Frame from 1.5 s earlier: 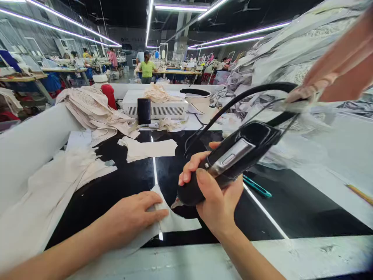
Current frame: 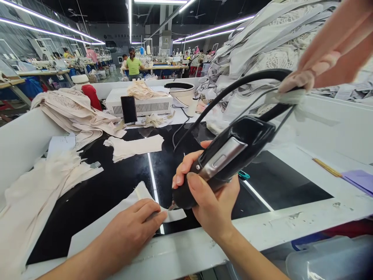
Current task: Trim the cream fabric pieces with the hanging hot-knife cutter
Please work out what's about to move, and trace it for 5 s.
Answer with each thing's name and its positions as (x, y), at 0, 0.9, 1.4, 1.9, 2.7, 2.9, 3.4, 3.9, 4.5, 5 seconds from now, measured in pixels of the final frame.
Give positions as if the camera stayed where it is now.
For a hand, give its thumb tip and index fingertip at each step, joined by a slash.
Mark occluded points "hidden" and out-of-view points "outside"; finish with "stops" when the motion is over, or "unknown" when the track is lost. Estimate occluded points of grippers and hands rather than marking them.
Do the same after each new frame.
black hot-knife cutter: (224, 159) (203, 155) (231, 142) (220, 124) stops
cream fabric piece: (124, 210) (124, 210) (149, 216) (144, 193) (140, 146) stops
cream fabric piece: hidden hidden hidden hidden hidden hidden (41, 212) (37, 221) (87, 215) (115, 206)
left hand: (157, 222)/(168, 216) (157, 220)/(170, 217) (154, 198)/(156, 203) (150, 154)/(156, 151) (128, 139)/(126, 137) (130, 144)/(128, 140) (43, 167)/(48, 175) (33, 189)/(36, 193) (87, 186)/(93, 185) (125, 180)/(128, 169)
right hand: (185, 169)/(204, 153) (173, 161)/(192, 147) (191, 155)/(206, 142) (152, 204)/(146, 190) (152, 133)/(154, 129) (154, 136)/(155, 131) (146, 153)/(141, 151) (134, 169)/(128, 174) (104, 199)/(108, 209) (124, 211)/(137, 215)

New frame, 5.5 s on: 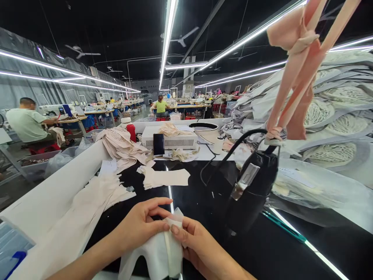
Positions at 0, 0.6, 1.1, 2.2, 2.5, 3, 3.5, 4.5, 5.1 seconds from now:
black hot-knife cutter: (252, 187) (252, 187) (252, 187) (252, 187) (252, 187) (252, 187) (252, 187) (252, 200) (248, 203)
cream fabric piece: (159, 250) (153, 256) (150, 235) (151, 228) (155, 228) (144, 218) (149, 222) stops
left hand: (172, 225)/(173, 203) (171, 240)/(162, 247) (162, 207)/(160, 220) (135, 215)/(139, 209) (142, 214)/(153, 213) (159, 236)/(170, 229) (170, 239)/(180, 235) (185, 253)/(188, 263) (188, 255)/(192, 267)
right hand: (171, 224)/(158, 222) (171, 206)/(172, 200) (160, 238)/(165, 257) (173, 206)/(177, 209) (173, 201)/(176, 202) (178, 244)/(163, 248) (281, 221)/(335, 207) (211, 202)/(222, 194) (205, 209)/(219, 183)

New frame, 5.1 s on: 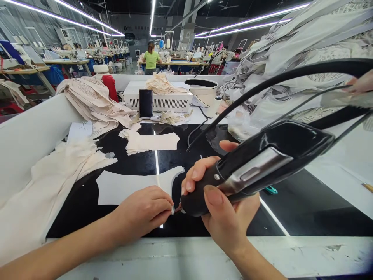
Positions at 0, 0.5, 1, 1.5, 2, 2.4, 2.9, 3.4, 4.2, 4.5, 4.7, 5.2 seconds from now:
black hot-knife cutter: (254, 167) (254, 168) (254, 167) (251, 167) (250, 166) (249, 162) (242, 164) (242, 165) (280, 149) (272, 150) (265, 150) (263, 150)
cream fabric piece: (133, 187) (132, 186) (133, 186) (133, 186) (133, 186) (132, 186) (133, 186) (132, 186) (132, 194) (128, 194) stops
left hand: (172, 210)/(175, 217) (171, 203)/(174, 204) (164, 202)/(174, 210) (160, 211)/(172, 208) (159, 210)/(171, 210) (156, 210)/(172, 210) (156, 210)/(173, 209) (156, 208)/(173, 209) (150, 211)/(170, 220) (175, 202)/(185, 204) (179, 199)/(189, 201) (170, 196)/(186, 196)
right hand: (206, 183)/(225, 146) (204, 183)/(222, 146) (204, 184)/(222, 148) (202, 182)/(221, 147) (202, 181)/(220, 147) (204, 177)/(223, 145) (196, 173)/(212, 159) (195, 174)/(212, 155) (232, 151)/(253, 146) (225, 153)/(244, 150) (218, 152)/(240, 151) (217, 153)/(240, 151)

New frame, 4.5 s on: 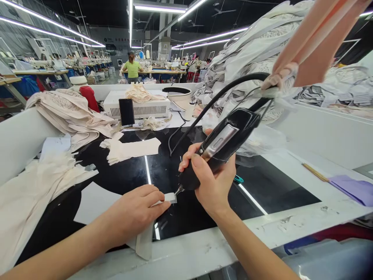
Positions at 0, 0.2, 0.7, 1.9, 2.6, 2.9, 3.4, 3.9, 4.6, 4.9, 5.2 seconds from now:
black hot-knife cutter: (219, 146) (215, 147) (215, 147) (213, 147) (214, 146) (217, 149) (219, 151) (207, 144) (212, 147) (214, 146) (209, 150)
left hand: (158, 204)/(168, 205) (162, 201)/(172, 202) (155, 199)/(170, 197) (150, 192)/(165, 188) (154, 202)/(167, 201) (155, 203)/(167, 202) (149, 205)/(162, 202) (151, 203)/(162, 200) (150, 203)/(161, 201) (149, 202)/(161, 201) (151, 203)/(162, 204)
right hand: (189, 152)/(204, 148) (185, 152)/(203, 149) (185, 153)/(203, 149) (183, 153)/(200, 148) (186, 151)/(202, 146) (187, 155)/(203, 148) (187, 158)/(203, 151) (180, 150)/(195, 138) (185, 150)/(200, 137) (186, 150)/(200, 138) (178, 157)/(195, 137)

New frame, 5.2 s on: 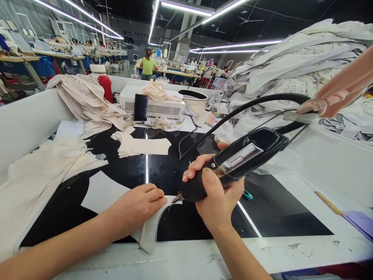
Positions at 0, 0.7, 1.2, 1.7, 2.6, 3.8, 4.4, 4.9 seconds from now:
black hot-knife cutter: (234, 162) (241, 162) (241, 169) (253, 186) (253, 185) (227, 159) (221, 156) (220, 156)
cream fabric piece: (117, 196) (118, 196) (120, 197) (128, 192) (134, 194) stops
left hand: (154, 202)/(165, 205) (153, 202)/(166, 204) (148, 205)/(156, 211) (143, 211)/(156, 212) (164, 248)/(170, 212) (172, 258)/(174, 216) stops
right hand: (199, 163)/(219, 146) (206, 164)/(227, 148) (202, 169)/(228, 152) (205, 184)/(229, 177) (206, 183)/(232, 166) (194, 159)/(212, 147) (190, 156)/(210, 141) (189, 157)/(210, 142)

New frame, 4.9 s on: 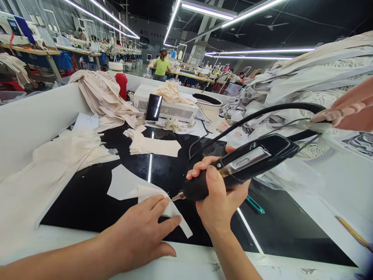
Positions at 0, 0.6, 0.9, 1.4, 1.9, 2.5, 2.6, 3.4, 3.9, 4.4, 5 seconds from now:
black hot-knife cutter: (240, 165) (240, 162) (234, 160) (292, 188) (307, 201) (297, 200) (298, 201) (307, 206) (292, 188) (276, 181) (262, 176)
cream fabric piece: (143, 190) (143, 190) (143, 190) (157, 199) (164, 213) (155, 201) (156, 199) (153, 203) (155, 201) stops
left hand: (175, 258)/(178, 217) (171, 251)/(173, 213) (172, 244)/(174, 212) (144, 205)/(152, 206) (158, 212)/(162, 221) (172, 224)/(178, 227) (171, 222)/(177, 225) (171, 237)/(180, 222) (174, 244)/(180, 224) (175, 246)/(182, 224) (178, 250)/(185, 226)
right hand: (206, 162)/(229, 150) (205, 159)/(228, 147) (203, 158)/(222, 148) (237, 184)/(257, 165) (251, 194)/(267, 184) (244, 196)/(257, 193) (246, 197)/(259, 193) (244, 204)/(265, 179) (241, 184)/(261, 164) (227, 176)/(248, 161) (218, 173)/(239, 157)

